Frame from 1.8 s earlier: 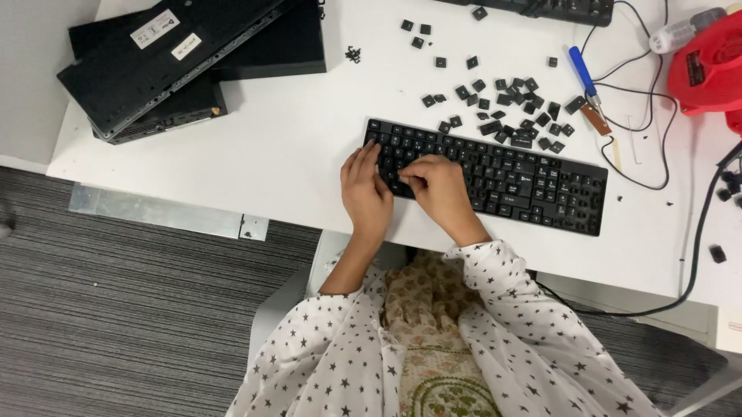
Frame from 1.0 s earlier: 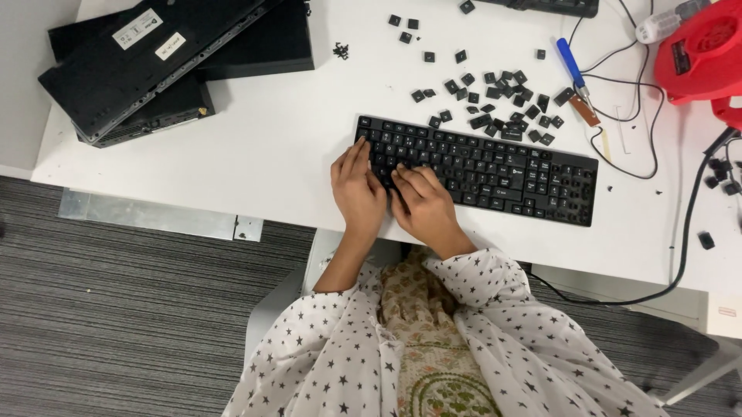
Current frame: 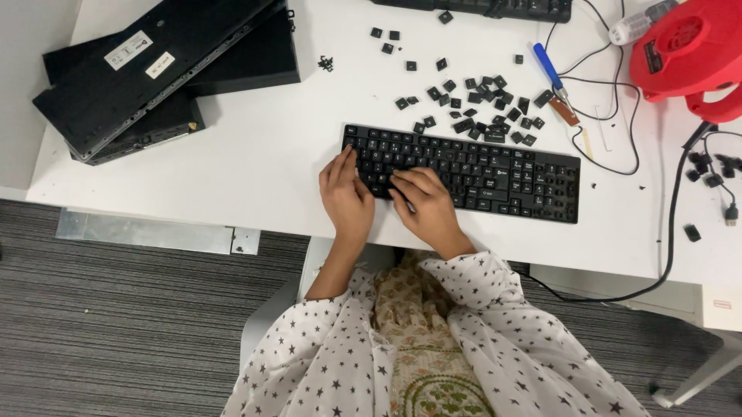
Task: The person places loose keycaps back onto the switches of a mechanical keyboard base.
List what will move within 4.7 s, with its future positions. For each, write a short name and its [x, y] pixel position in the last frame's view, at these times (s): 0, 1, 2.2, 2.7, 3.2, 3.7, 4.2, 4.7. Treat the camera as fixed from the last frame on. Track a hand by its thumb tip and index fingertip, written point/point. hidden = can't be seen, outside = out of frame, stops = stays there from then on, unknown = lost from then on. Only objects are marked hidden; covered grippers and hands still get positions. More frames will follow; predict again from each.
black keycap: [401, 103] [401, 103] [401, 103] [401, 103] [401, 103] [399, 108] [410, 114] [414, 125]
left hand: [352, 181]/[353, 152] [356, 170]/[351, 144] [358, 165]/[351, 141] [356, 167]/[349, 141] [356, 168]/[349, 143] [355, 169]/[350, 143] stops
right hand: [392, 192]/[392, 178] [537, 129]/[541, 121] [498, 88]/[496, 75] [496, 96]/[493, 84] [442, 96]/[435, 85] [419, 114]/[397, 107] [432, 113]/[424, 100] [418, 133]/[417, 124]

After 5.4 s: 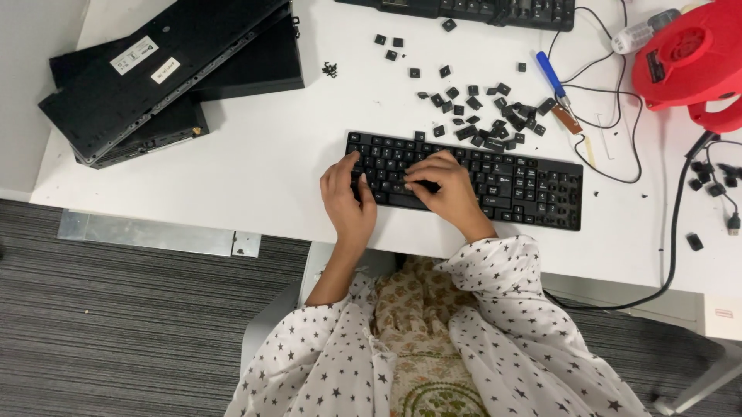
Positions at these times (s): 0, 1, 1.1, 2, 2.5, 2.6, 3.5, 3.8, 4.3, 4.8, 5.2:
black keycap: [391, 54] [391, 54] [391, 54] [391, 54] [391, 54] [391, 54] [391, 54] [391, 54] [385, 69] [460, 120] [438, 172]
right hand: [407, 187]/[406, 180] [412, 184]/[402, 178] [411, 182]/[399, 176] [404, 183]/[401, 175] [418, 183]/[404, 180] [417, 184]/[404, 179] [461, 118]/[461, 106] [439, 107]/[436, 93] [400, 92]/[382, 75] [465, 126]/[463, 113] [444, 175]/[440, 169]

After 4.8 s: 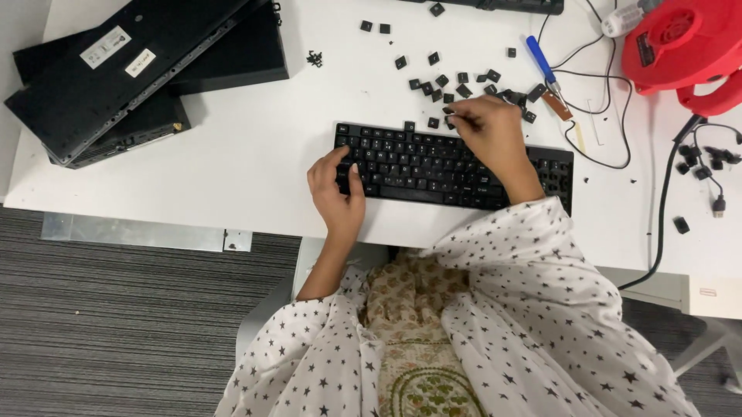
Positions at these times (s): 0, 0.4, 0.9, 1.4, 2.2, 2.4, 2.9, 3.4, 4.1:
black keycap: [449, 112] [428, 165] [433, 174] [431, 171] [431, 173] [434, 171] [437, 167] [429, 177] [426, 176]
right hand: [453, 118]/[451, 105] [433, 168]/[430, 162] [433, 176]/[442, 173] [438, 179]/[431, 162] [436, 181]/[431, 167] [438, 179]/[435, 163] [438, 168]/[440, 160] [426, 183]/[428, 171] [427, 180]/[427, 171]

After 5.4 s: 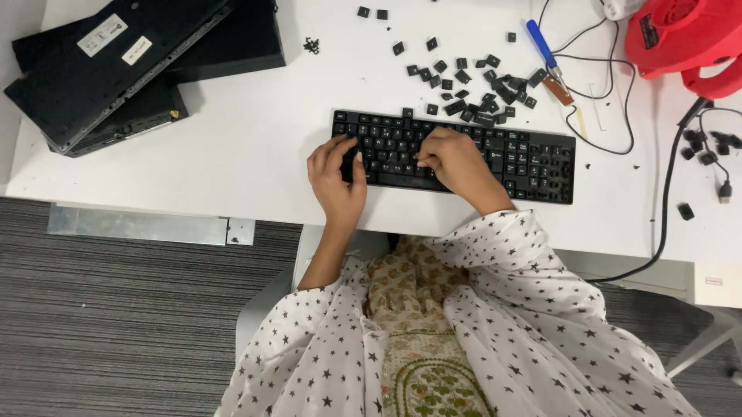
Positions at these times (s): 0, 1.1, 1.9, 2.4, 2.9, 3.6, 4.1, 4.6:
black keycap: hidden hidden hidden hidden hidden hidden [475, 111] [462, 126]
left hand: [357, 156]/[355, 141] [359, 158]/[356, 144] [358, 159]/[355, 145] [462, 228]/[442, 182] [461, 228]/[432, 181] [449, 219]/[442, 191] stops
right hand: [423, 160]/[422, 159] [443, 176]/[444, 172] [493, 154]/[496, 147] [505, 154]/[510, 148] [510, 127]/[514, 120] [469, 114]/[470, 107] [476, 117]/[472, 106] [464, 125]/[464, 121]

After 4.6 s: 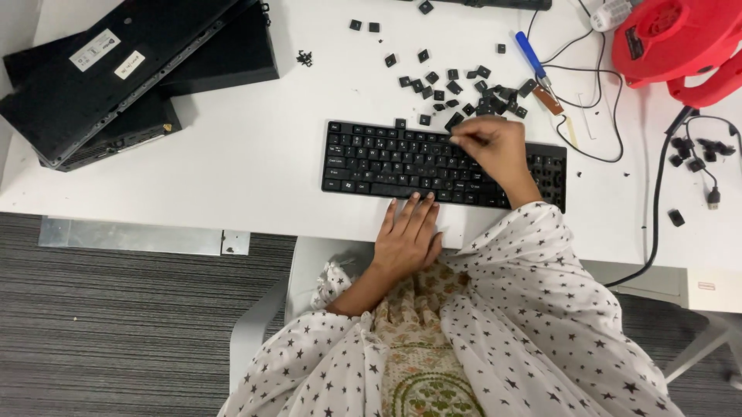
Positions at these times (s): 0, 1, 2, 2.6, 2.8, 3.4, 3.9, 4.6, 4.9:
black keycap: [452, 137] [417, 175] hidden hidden hidden hidden hidden hidden hidden
black keycap: [424, 119] [424, 119] [424, 117] [439, 155] [439, 176] stops
right hand: [454, 136]/[454, 132] [429, 174]/[417, 170] [448, 124]/[423, 116] [439, 160]/[442, 148] [440, 179]/[444, 172] [439, 179]/[435, 172] [436, 177]/[432, 171] [437, 174]/[433, 170] [435, 171]/[433, 164]

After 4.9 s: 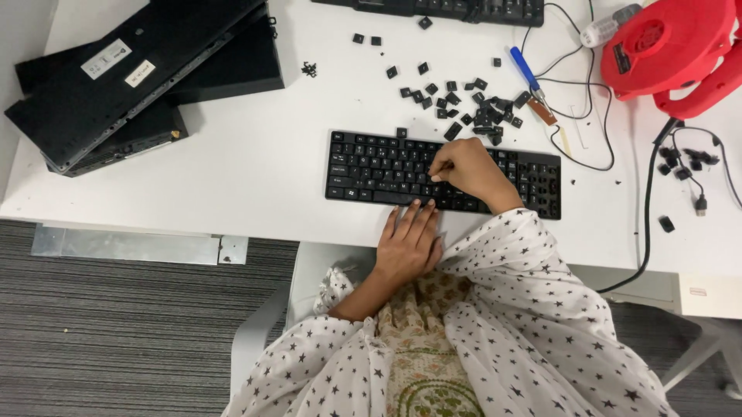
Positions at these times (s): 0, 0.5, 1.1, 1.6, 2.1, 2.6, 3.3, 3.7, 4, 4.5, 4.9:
black keycap: [401, 132] [397, 132] [387, 179] [380, 182] [382, 185] [380, 185] hidden hidden hidden hidden hidden
black keycap: [405, 91] [405, 91] [405, 91] [405, 91] [405, 91] [405, 91] [405, 91] [410, 86] [409, 99] [397, 189] [396, 188]
left hand: [438, 236]/[433, 211] [437, 236]/[431, 211] [415, 238]/[416, 222] [408, 234]/[399, 208] stops
right hand: [435, 178]/[433, 171] [408, 139]/[392, 132] [392, 182]/[390, 174] [382, 185]/[382, 177] [383, 184]/[386, 180] [389, 178]/[390, 182] [424, 129]/[421, 123] [401, 90]/[408, 80] [409, 105]/[410, 94] [404, 194]/[394, 183] [404, 192]/[395, 189]

